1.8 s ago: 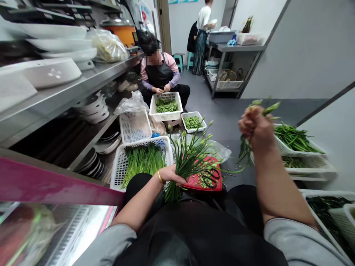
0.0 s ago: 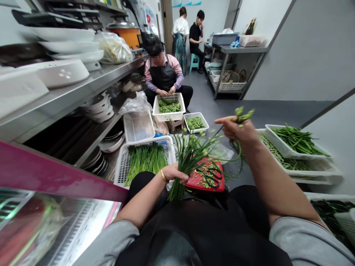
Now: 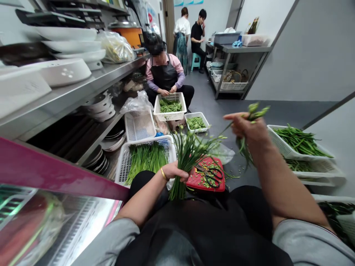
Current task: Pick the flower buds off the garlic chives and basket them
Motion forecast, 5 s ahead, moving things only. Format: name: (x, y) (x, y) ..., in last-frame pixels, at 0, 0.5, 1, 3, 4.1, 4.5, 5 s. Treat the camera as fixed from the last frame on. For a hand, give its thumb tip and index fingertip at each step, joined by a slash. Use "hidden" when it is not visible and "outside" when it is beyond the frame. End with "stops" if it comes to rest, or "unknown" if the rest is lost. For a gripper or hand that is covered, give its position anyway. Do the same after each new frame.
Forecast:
bunch of garlic chives: (185, 161) (180, 157) (182, 156) (178, 154) (174, 149) (178, 149) (185, 154)
small handful of garlic chives: (247, 131) (236, 135) (225, 139) hidden (258, 127) (187, 148) (196, 146)
left hand: (188, 178)/(190, 177) (189, 164)/(185, 165) (194, 158)/(186, 160) (188, 159)/(182, 159) (183, 147)/(177, 151) (183, 151)/(186, 151) (190, 162)/(199, 160)

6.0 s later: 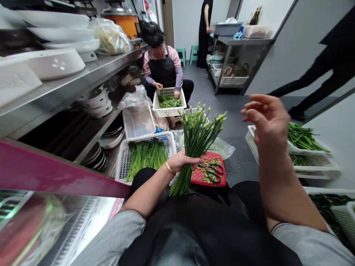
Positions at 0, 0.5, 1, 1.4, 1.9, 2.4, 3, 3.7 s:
bunch of garlic chives: (193, 150) (198, 151) (200, 152) (198, 153) (200, 154) stops
left hand: (202, 161)/(199, 161) (209, 165)/(202, 162) (208, 167)/(202, 165) (210, 165)/(204, 162) (209, 169)/(204, 165) stops
right hand: (240, 114)/(241, 108) (207, 142)/(205, 137) (219, 128)/(219, 127) (213, 143)/(213, 144) (218, 137)/(219, 140) (211, 145)/(212, 148) (231, 126)/(230, 125) (223, 133)/(224, 134)

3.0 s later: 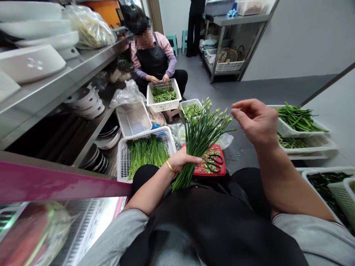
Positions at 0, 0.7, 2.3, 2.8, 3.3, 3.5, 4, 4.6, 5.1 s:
left hand: (204, 162)/(199, 158) (205, 163)/(201, 159) (206, 165)/(209, 153) (206, 163)/(209, 154) (205, 164)/(209, 154) (205, 164)/(209, 153) (205, 165)/(209, 154) (206, 161)/(200, 159) (208, 163)/(204, 159)
right hand: (225, 114)/(225, 113) (217, 123)/(218, 123) (208, 133)/(213, 133) (208, 132)/(214, 133) (216, 121)/(219, 125) (223, 114)/(223, 115) (217, 120)/(222, 122) (207, 136)/(207, 136) (217, 116)/(221, 120)

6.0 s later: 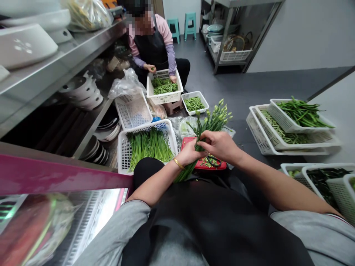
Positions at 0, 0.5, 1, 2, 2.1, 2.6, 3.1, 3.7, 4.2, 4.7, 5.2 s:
bunch of garlic chives: (201, 142) (202, 141) (203, 142) (207, 136) (205, 137) (196, 135) (196, 138) (200, 138) (201, 139) (199, 139) (198, 139)
left hand: (210, 155)/(204, 148) (211, 155)/(204, 146) (214, 159)/(211, 148) (203, 167)/(203, 154) (195, 169)/(204, 154) (204, 155)/(201, 152) (209, 145)/(203, 144) (210, 146)/(207, 145) (216, 148)/(204, 146) (213, 148)/(203, 148) (212, 148)/(202, 147)
right hand: (197, 142)/(199, 140) (200, 142)/(201, 143) (219, 113)/(219, 117) unknown

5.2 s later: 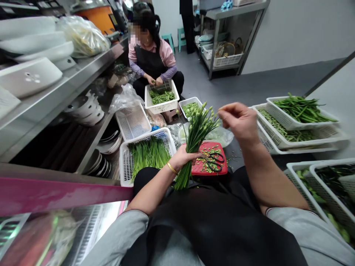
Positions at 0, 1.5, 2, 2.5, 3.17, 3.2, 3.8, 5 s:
bunch of garlic chives: (192, 146) (189, 144) (189, 138) (199, 138) (202, 150) (202, 150) (204, 154) (192, 153)
black scissors: (211, 158) (211, 158) (213, 158) (237, 159) (229, 157) (228, 157) (234, 158) (222, 153)
left hand: (205, 155)/(197, 154) (200, 147)/(195, 145) (200, 141)/(191, 140) (210, 141)/(199, 142) (215, 157)/(206, 154) (215, 157)/(206, 154) (219, 163)/(207, 160) (208, 146)/(201, 145)
right hand: (219, 112)/(220, 114) (212, 135)/(213, 133) (214, 163)/(216, 161) (228, 163)/(230, 166) (226, 157)/(221, 158) (226, 158)/(221, 158) (226, 157)/(228, 160) (221, 157)/(225, 160)

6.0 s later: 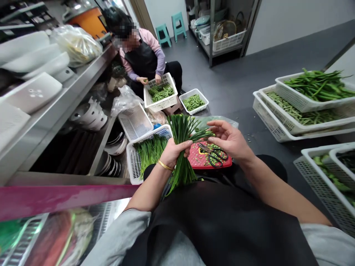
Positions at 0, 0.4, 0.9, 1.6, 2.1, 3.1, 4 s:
left hand: (195, 141)/(190, 143) (196, 142)/(186, 150) (197, 143)/(186, 151) (198, 145)/(188, 153) (193, 143)/(183, 150) (199, 149)/(195, 153) (201, 151)/(190, 158)
right hand: (206, 139)/(206, 125) (216, 135)/(216, 131) (211, 138)/(207, 139) (210, 144)/(216, 148) (217, 140)/(213, 141) (204, 134)/(202, 129) (208, 133)/(208, 134)

